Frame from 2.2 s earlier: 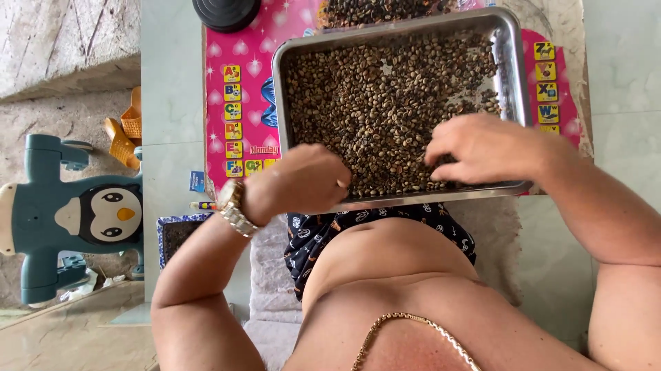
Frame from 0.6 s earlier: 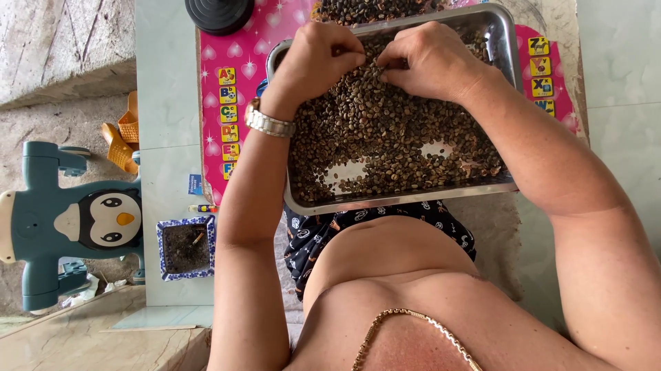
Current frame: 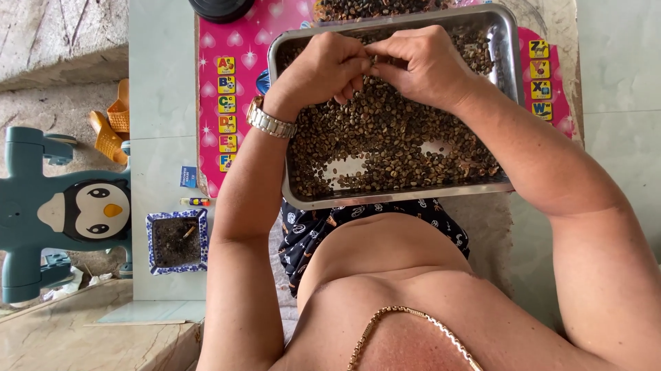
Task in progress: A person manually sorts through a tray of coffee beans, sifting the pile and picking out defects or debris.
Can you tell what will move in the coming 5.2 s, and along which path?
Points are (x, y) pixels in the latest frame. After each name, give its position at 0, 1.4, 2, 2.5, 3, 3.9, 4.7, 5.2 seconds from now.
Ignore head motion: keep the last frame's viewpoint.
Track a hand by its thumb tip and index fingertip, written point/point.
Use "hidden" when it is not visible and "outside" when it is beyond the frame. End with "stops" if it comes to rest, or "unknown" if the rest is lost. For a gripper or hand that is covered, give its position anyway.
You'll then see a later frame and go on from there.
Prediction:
left hand: (364, 65)/(365, 77) (342, 54)/(351, 47) (353, 56)/(351, 56) (346, 54)/(354, 53) (357, 64)/(365, 59) (336, 61)/(345, 55) (352, 63)/(357, 61) (353, 65)/(347, 67)
right hand: (373, 65)/(367, 56) (388, 80)/(388, 68) (386, 46)/(375, 40) (391, 65)/(382, 62) (395, 67)/(387, 67) (376, 53)/(366, 51) (393, 53)/(383, 50) (361, 83)/(368, 83)

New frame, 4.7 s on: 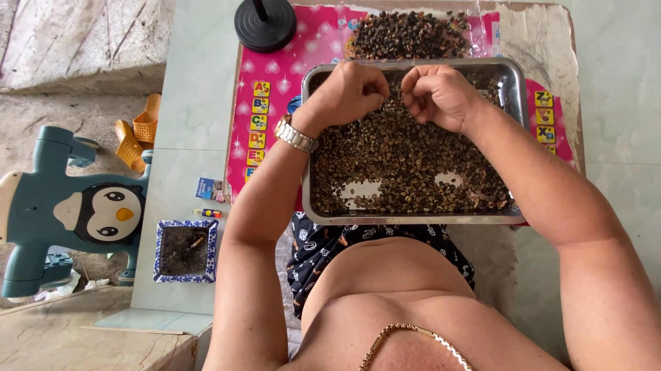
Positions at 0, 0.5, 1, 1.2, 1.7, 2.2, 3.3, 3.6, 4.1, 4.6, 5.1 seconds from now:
left hand: (377, 99)/(382, 97) (377, 100)/(371, 102) (370, 111)/(371, 113) (360, 90)/(363, 92) (341, 92)/(353, 97) (349, 101)/(352, 102) (370, 124)/(368, 125) (375, 119)/(377, 115) (367, 112)/(374, 106) (354, 102)/(359, 99) (338, 111)/(351, 111)
right hand: (414, 93)/(406, 90) (383, 116)/(389, 117) (396, 118)/(396, 109) (402, 115)/(404, 119) (408, 101)/(400, 93) (410, 88)/(402, 82) (444, 114)/(437, 111) (435, 126)/(430, 122) (429, 85)/(431, 90) (425, 112)/(419, 107) (418, 105)/(420, 112)

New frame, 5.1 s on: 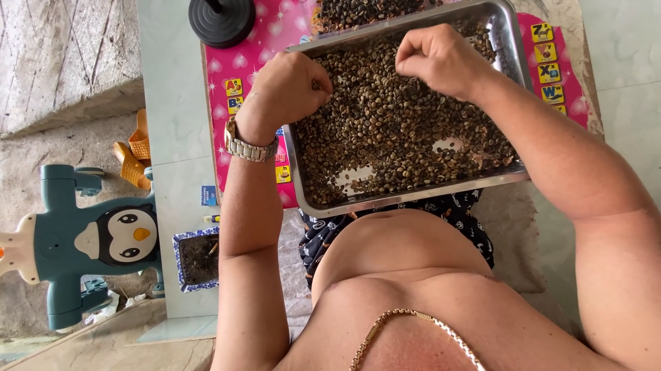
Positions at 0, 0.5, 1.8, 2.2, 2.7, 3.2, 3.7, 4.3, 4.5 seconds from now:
left hand: (316, 93)/(330, 90) (323, 104)/(326, 107) (370, 101)/(370, 98) (367, 130)/(370, 110) (360, 124)/(367, 106) (359, 125)/(365, 110) (393, 164)/(382, 162) (362, 144)/(355, 135) (364, 120)/(363, 118)
right hand: (401, 68)/(405, 76) (396, 64)/(392, 64) (431, 79)/(429, 78) (493, 122)/(501, 117) (504, 141)/(527, 129) (421, 125)/(427, 119) (420, 142)/(426, 143) (443, 115)/(434, 101) (426, 93)/(420, 88)

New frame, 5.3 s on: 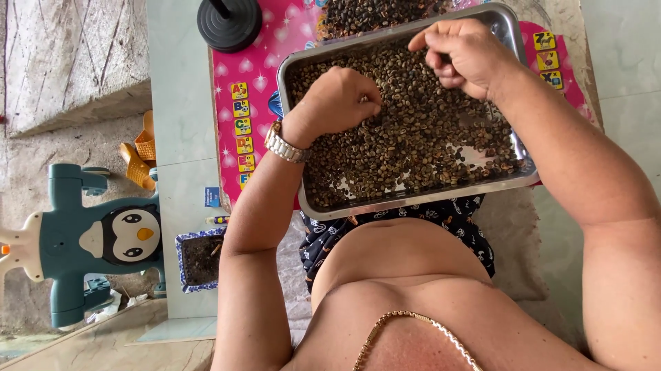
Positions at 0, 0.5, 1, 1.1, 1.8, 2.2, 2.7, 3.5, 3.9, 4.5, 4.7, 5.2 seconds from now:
left hand: (370, 107)/(377, 106) (360, 87)/(365, 82) (349, 72)/(348, 72) (344, 72)/(343, 71) (341, 79)/(341, 76) (340, 79)/(340, 76) (317, 77)/(326, 73) (311, 88)/(317, 91) (319, 47)/(318, 54) (336, 92)/(344, 86) (329, 94)/(337, 91) (344, 52)/(344, 61)
right hand: (424, 42)/(415, 51) (413, 71)/(409, 71) (416, 36)/(413, 36) (404, 25)/(396, 36) (404, 69)/(395, 63) (397, 68)/(388, 68) (416, 40)/(409, 46) (389, 47)/(386, 62) (388, 59)/(382, 62) (364, 83)/(363, 94) (364, 79)/(360, 91) (387, 45)/(384, 48)

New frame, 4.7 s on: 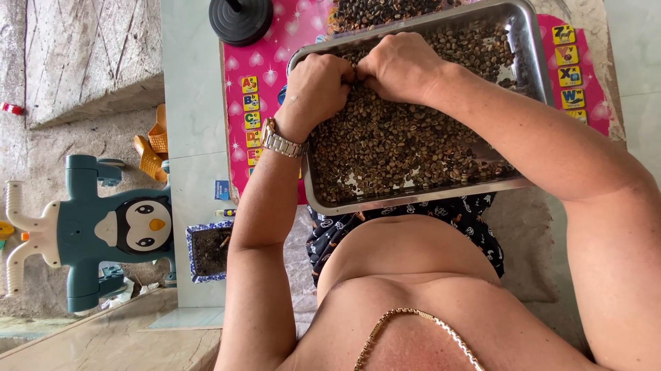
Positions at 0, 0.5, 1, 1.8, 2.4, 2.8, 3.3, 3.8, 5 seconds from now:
left hand: (338, 86)/(347, 83) (354, 43)/(354, 52) (352, 42)/(351, 32) (353, 101)/(371, 81) (368, 161)/(379, 166) (375, 118)/(377, 113) (368, 108)/(370, 106) (345, 110)/(355, 103) (354, 71)/(355, 71)
right hand: (375, 71)/(370, 83) (398, 36)/(395, 39) unknown

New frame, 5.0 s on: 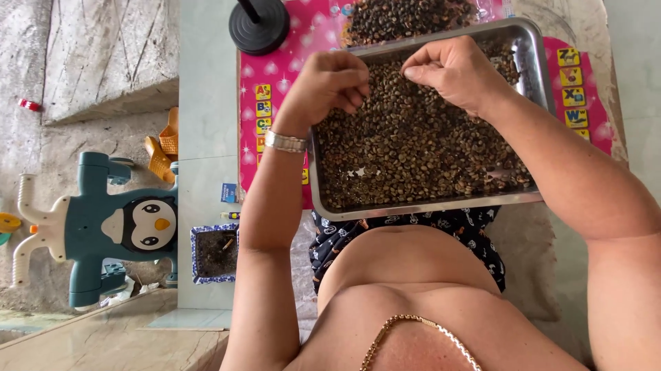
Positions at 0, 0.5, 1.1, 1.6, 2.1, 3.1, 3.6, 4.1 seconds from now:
left hand: (367, 77)/(368, 77) (359, 64)/(359, 80) (348, 91)/(352, 92) (351, 72)/(356, 73) (365, 98)/(374, 91) (365, 112)/(372, 98) (367, 113)/(373, 100) (368, 111)/(377, 108)
right hand: (409, 74)/(406, 74) (392, 104)/(384, 102) (439, 45)/(436, 50) (397, 81)/(404, 90) (423, 125)/(419, 123) (404, 86)/(406, 91) (410, 80)/(411, 87) (420, 69)/(422, 69)

